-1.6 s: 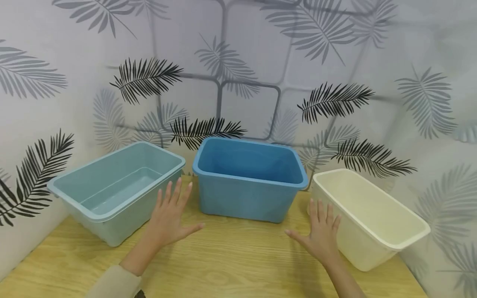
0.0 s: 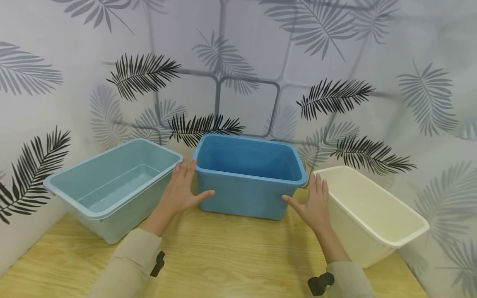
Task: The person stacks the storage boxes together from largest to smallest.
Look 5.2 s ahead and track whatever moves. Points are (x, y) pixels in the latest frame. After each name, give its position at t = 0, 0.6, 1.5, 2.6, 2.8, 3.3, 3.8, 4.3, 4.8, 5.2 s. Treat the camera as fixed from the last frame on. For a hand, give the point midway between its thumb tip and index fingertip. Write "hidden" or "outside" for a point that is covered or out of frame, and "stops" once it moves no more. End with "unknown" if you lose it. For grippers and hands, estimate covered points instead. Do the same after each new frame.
right hand: (295, 182) (290, 176) (290, 169) (287, 172) (287, 172) (287, 173) (287, 174) stops

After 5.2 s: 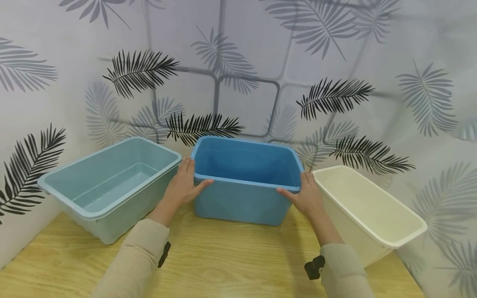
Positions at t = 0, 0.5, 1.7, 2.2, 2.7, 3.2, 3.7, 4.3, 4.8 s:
blue storage box: (246, 179) (246, 181) (246, 185) (246, 186) (246, 187) (246, 189) (245, 190) stops
right hand: (287, 177) (288, 179) (289, 184) (289, 185) (289, 186) (289, 188) (290, 190) (291, 192) (291, 194)

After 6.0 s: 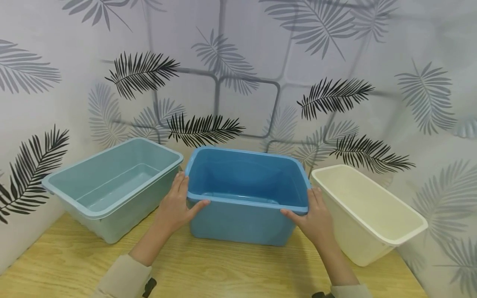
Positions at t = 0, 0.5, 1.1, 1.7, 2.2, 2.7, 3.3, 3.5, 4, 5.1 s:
blue storage box: (246, 195) (246, 197) (247, 197) (247, 197) (246, 197) (246, 199) (246, 202) (246, 203) (246, 205) (245, 208)
left hand: (203, 185) (203, 187) (203, 186) (203, 184) (202, 186) (201, 189) (201, 191) (201, 192) (200, 194) (198, 199)
right hand: (292, 196) (292, 197) (292, 198) (292, 198) (293, 198) (293, 199) (294, 201) (294, 202) (295, 205) (296, 210)

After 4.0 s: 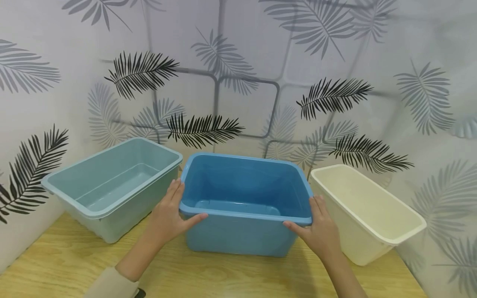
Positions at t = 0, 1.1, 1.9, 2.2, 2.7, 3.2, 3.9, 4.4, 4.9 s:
left hand: (200, 194) (198, 199) (197, 201) (197, 202) (191, 199) (180, 201) (145, 202) (139, 197) (133, 201)
right hand: (294, 205) (295, 209) (295, 212) (296, 213) (298, 209) (279, 203) (237, 199) (200, 198) (160, 197)

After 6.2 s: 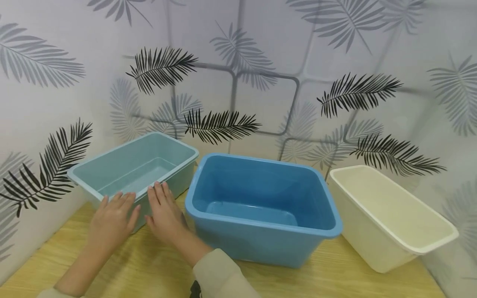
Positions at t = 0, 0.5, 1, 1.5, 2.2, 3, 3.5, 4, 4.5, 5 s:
pale teal storage box: (134, 179) (134, 180) (133, 181) (133, 182) (133, 182) (134, 182) (133, 183) (134, 184) (133, 187) (133, 190)
left hand: (147, 196) (144, 197) (141, 198) (141, 198) (142, 200) (140, 200) (137, 199) (132, 199) (127, 199) (122, 200)
right hand: (156, 197) (155, 199) (153, 202) (161, 195) (165, 197) (165, 196) (168, 195) (165, 197) (163, 200) (160, 204)

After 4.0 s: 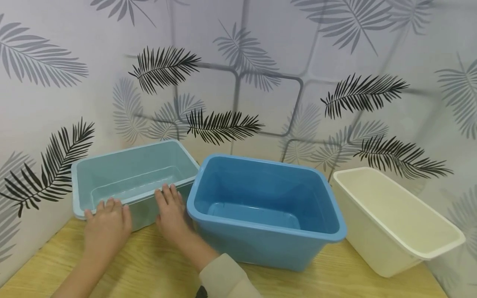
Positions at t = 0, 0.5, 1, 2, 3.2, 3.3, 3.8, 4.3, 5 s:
pale teal storage box: (136, 185) (134, 188) (134, 190) (134, 192) (118, 200) (115, 198) (110, 187) (109, 181) (106, 166)
left hand: (133, 200) (129, 200) (123, 201) (121, 208) (91, 221) (87, 219) (83, 206) (85, 198) (76, 182)
right hand: (167, 198) (165, 201) (162, 205) (167, 198) (162, 210) (161, 208) (161, 195) (162, 187) (166, 178)

